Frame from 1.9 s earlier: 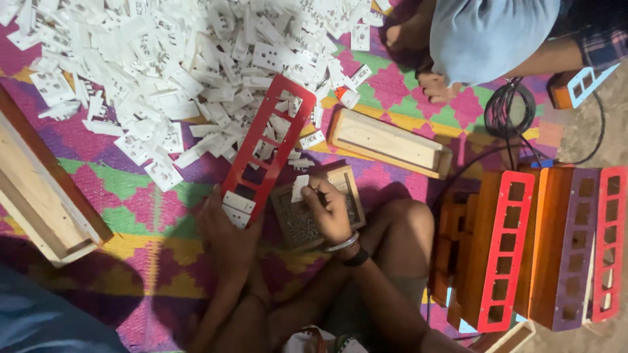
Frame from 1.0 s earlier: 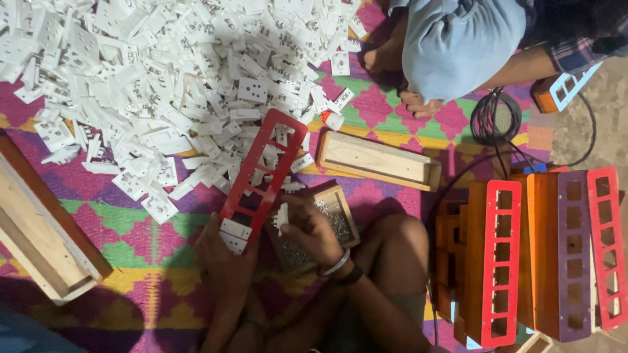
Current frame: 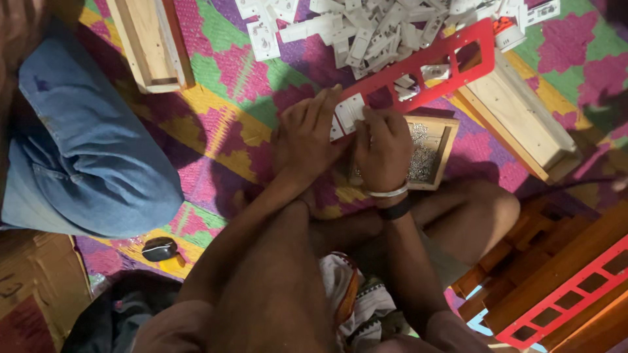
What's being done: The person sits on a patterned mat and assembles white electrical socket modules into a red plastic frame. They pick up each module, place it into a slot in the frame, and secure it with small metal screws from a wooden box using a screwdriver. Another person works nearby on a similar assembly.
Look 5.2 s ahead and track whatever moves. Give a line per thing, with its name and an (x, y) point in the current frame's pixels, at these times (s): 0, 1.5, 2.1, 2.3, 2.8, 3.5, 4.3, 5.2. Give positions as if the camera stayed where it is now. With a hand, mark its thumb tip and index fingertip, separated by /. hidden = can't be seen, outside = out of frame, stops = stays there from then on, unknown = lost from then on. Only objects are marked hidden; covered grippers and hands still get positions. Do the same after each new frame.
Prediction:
red plastic slotted frame: (407, 83) (396, 77) (398, 76) (400, 81) (400, 80) (400, 81) (392, 72) (400, 81)
left hand: (352, 130)/(335, 86) (344, 130)/(322, 84) (347, 131)/(324, 85) (346, 132)/(327, 87) (346, 133)/(327, 86) (348, 133)/(329, 87) (346, 128)/(322, 84) (347, 131)/(330, 86)
right hand: (362, 122)/(365, 107) (372, 168)/(376, 142) (383, 151)/(381, 147) (372, 141)/(374, 134) (372, 134)/(371, 125) (364, 127)/(367, 122) (379, 151)/(377, 136) (367, 146)/(368, 138)

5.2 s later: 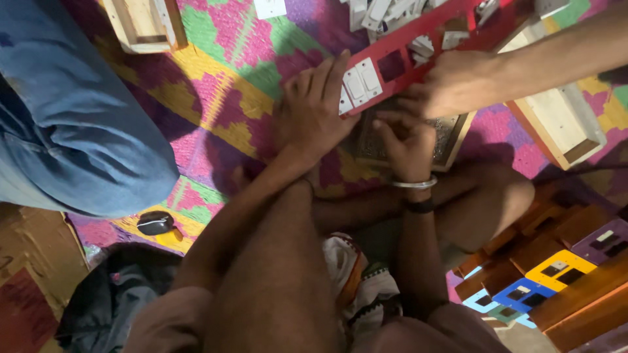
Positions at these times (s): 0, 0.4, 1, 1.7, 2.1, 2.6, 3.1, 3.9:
red plastic slotted frame: (422, 49) (420, 50) (407, 37) (418, 44) (425, 55) (428, 55) (423, 62) (421, 76)
white switch module: (369, 77) (368, 78) (355, 75) (364, 76) (367, 85) (368, 90) (368, 90) (365, 108)
left hand: (357, 104)/(342, 52) (354, 108)/(343, 54) (350, 101)/(323, 50) (355, 104)/(333, 53) (359, 112)/(346, 59) (359, 115)/(351, 64) (363, 115)/(343, 61) (355, 93)/(346, 92)
right hand: (378, 121)/(379, 113) (363, 107)/(363, 103) (360, 106)/(367, 110) (379, 110)/(385, 110) (379, 77)/(376, 68) (372, 75)/(379, 73) (427, 96)/(429, 101) (416, 101)/(422, 117)

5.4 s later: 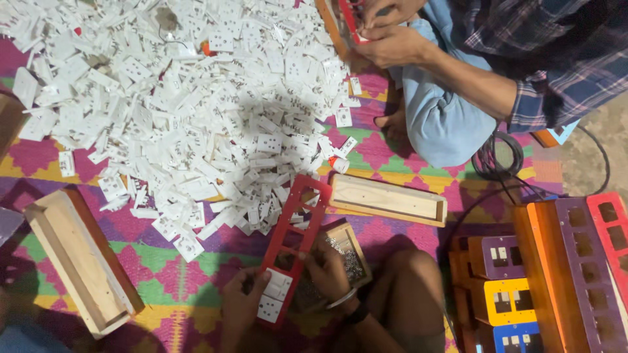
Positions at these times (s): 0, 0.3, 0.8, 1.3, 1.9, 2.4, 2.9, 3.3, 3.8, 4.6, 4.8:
red plastic slotted frame: (293, 249) (292, 253) (295, 252) (305, 241) (306, 229) (310, 231) (321, 221) (289, 217) (295, 214) (284, 219) (283, 219)
white switch module: (280, 280) (276, 284) (281, 284) (288, 279) (289, 280) (290, 280) (294, 255) (278, 249) (278, 257) (273, 254) (273, 253)
left hand: (266, 274)/(263, 273) (264, 274)/(266, 274) (267, 278)/(267, 277) (277, 274)/(273, 270) (276, 277)/(275, 272) (279, 277)/(276, 272) (301, 285)/(269, 246) (292, 273)/(251, 247) (291, 274)/(253, 250) (287, 272)/(246, 251) (285, 270)/(246, 251)
right hand: (302, 254)/(303, 250) (298, 260)/(300, 255) (301, 258)/(300, 254) (310, 250)/(309, 244) (311, 252)/(314, 253) (316, 255)/(319, 254) (333, 242)/(336, 249) (321, 286)/(319, 282) (314, 286)/(316, 272) (332, 280)/(330, 274) (335, 265)/(335, 262)

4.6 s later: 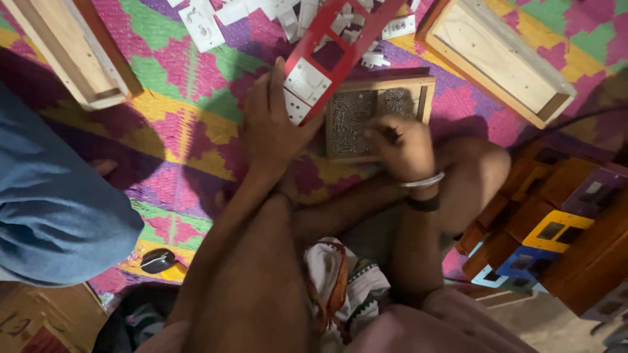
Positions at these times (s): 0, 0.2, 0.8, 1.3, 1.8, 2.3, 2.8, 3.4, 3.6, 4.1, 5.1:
red plastic slotted frame: (343, 29) (343, 29) (345, 31) (351, 29) (369, 43) (362, 31) (359, 31) (354, 33) (369, 27) (366, 39) (355, 39)
white switch module: (312, 76) (313, 76) (313, 76) (316, 77) (324, 78) (323, 77) (324, 75) (321, 74) (327, 74) (322, 76) (315, 89)
left hand: (322, 106)/(278, 59) (320, 103)/(278, 59) (322, 105)/(278, 59) (324, 106)/(282, 59) (335, 111)/(296, 66) (331, 103)/(288, 63) (324, 108)/(290, 61) (325, 107)/(288, 59) (325, 105)/(290, 65) (323, 111)/(295, 66) (323, 126)/(276, 78)
right hand: (369, 133)/(369, 125) (380, 118)/(381, 114) (353, 137)/(352, 128) (364, 112)/(361, 107) (325, 93)/(325, 85) (341, 104)/(343, 97) (331, 112)/(320, 99) (330, 102)/(334, 92) (346, 90)/(350, 81) (324, 86)/(327, 82) (345, 91)/(343, 97)

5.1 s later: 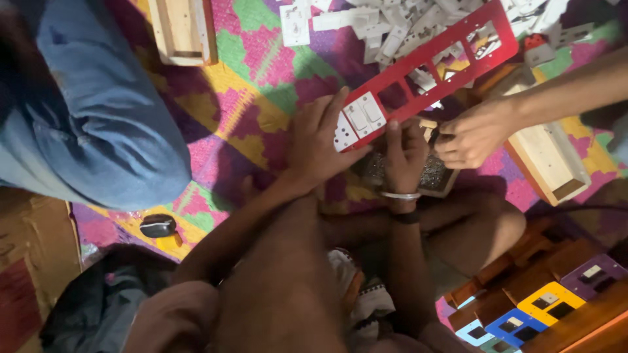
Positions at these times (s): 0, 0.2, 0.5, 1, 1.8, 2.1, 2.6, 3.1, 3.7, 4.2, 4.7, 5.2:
red plastic slotted frame: (422, 78) (412, 82) (375, 83) (366, 85) (408, 95) (405, 98) (409, 86) (401, 79) (411, 70) (412, 77) (424, 76) (437, 71)
white switch module: (370, 111) (372, 116) (340, 117) (339, 112) (369, 121) (372, 122) (374, 115) (367, 111) (375, 101) (378, 104) (392, 98) (399, 96)
left hand: (367, 145)/(343, 89) (354, 127)/(345, 100) (312, 114)/(313, 103) (322, 111)/(326, 107) (321, 167)/(313, 157) (323, 185)/(315, 174) (318, 174)/(311, 161) (301, 177)/(298, 163) (361, 100)/(361, 89) (362, 100)/(364, 87) (377, 100)/(374, 85) (378, 100)/(371, 88)
right hand: (394, 121)/(390, 126) (393, 124)/(388, 127) (369, 132)/(373, 123) (368, 122)/(366, 111) (373, 91)/(371, 87) (397, 108)/(394, 106) (392, 107)/(388, 99) (390, 98)/(382, 93) (389, 103)/(384, 98) (395, 97)/(388, 107) (410, 94)/(400, 107) (419, 100)/(415, 107)

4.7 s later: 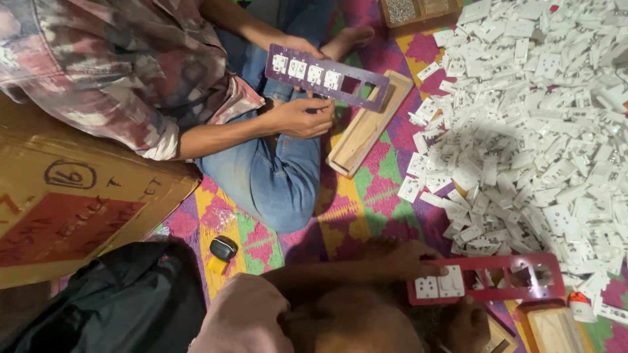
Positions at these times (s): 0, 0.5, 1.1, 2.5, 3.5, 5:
red plastic slotted frame: (488, 279) (499, 284) (505, 284) (533, 285) (521, 289) (481, 274)
white switch module: (455, 280) (461, 284) (464, 284) (483, 286) (473, 288) (452, 274)
left hand: (445, 274)/(445, 263) (442, 276)/(438, 265) (452, 278)/(450, 265) (465, 262)/(473, 271) (459, 273)/(464, 259) (419, 244)/(439, 271)
right hand: (471, 286)/(458, 292) (478, 296)/(472, 299) (480, 302)/(470, 306) (501, 305)/(494, 299) (483, 309)/(482, 311) (453, 338)/(457, 333)

